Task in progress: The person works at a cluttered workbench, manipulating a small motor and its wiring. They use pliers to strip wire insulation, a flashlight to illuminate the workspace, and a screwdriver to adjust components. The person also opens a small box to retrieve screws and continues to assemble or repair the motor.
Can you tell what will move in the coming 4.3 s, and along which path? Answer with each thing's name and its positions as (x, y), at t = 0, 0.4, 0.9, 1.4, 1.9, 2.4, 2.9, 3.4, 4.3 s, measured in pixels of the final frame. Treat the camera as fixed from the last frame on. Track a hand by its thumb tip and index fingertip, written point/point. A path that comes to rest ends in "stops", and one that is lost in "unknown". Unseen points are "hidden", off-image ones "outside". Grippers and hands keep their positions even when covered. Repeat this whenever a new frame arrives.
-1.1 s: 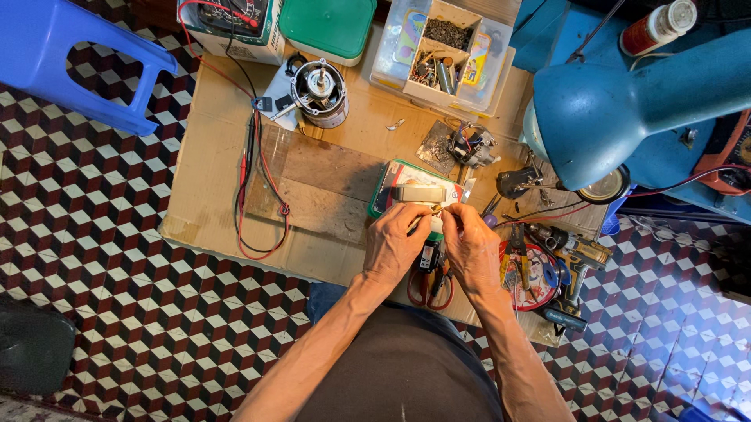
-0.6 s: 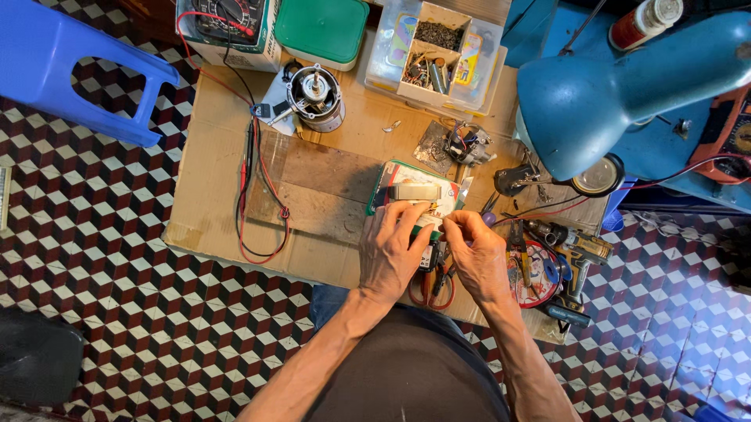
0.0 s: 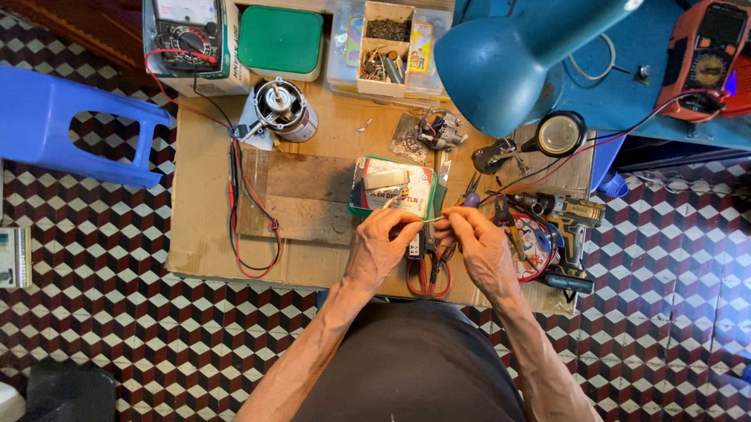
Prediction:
red-handled scissors: (427, 263) (427, 263) (432, 257) (465, 290) (445, 248) (443, 249) (437, 246) (436, 236) (452, 261)
thin pale yellow wire sleeve: (432, 220) (425, 223) (400, 209) (437, 180) (439, 174) (438, 174) (435, 167) hidden hidden
left hand: (416, 226)/(415, 221) (413, 231)/(410, 229) (396, 226)/(396, 227) (427, 183)/(424, 179) (430, 178)/(428, 174) (428, 181)/(426, 176) (429, 181)/(426, 155) (429, 173)/(434, 181) (372, 70)/(376, 75)
right hand: (458, 217)/(445, 214) (448, 265)/(448, 261) (422, 277)/(445, 268) (447, 315)/(449, 309) (430, 254)/(425, 265) (423, 258)/(426, 269) (414, 257)/(444, 268) (418, 255)/(446, 254) (437, 273)/(469, 272)

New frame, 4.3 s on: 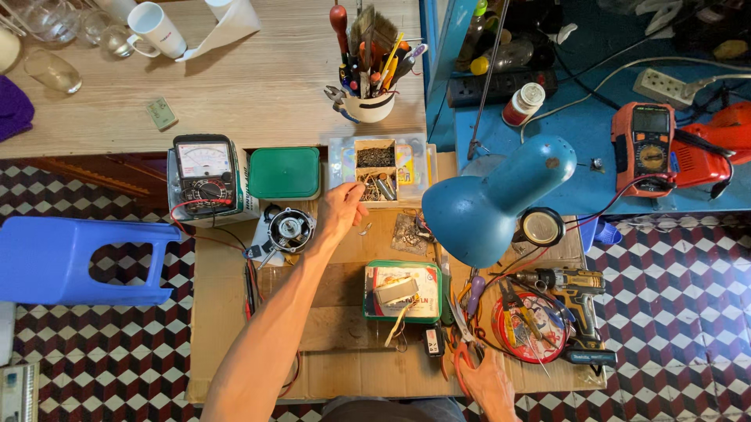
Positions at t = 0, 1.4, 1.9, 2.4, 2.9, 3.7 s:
red-handled scissors: (466, 342) (447, 366) stops
left hand: (363, 185)/(367, 186) (418, 310)/(413, 300) stops
right hand: (454, 357)/(485, 350) (446, 297)/(443, 290) (440, 295)/(438, 290) (442, 295)/(438, 291) (440, 296)/(436, 293) (434, 296)/(433, 295)

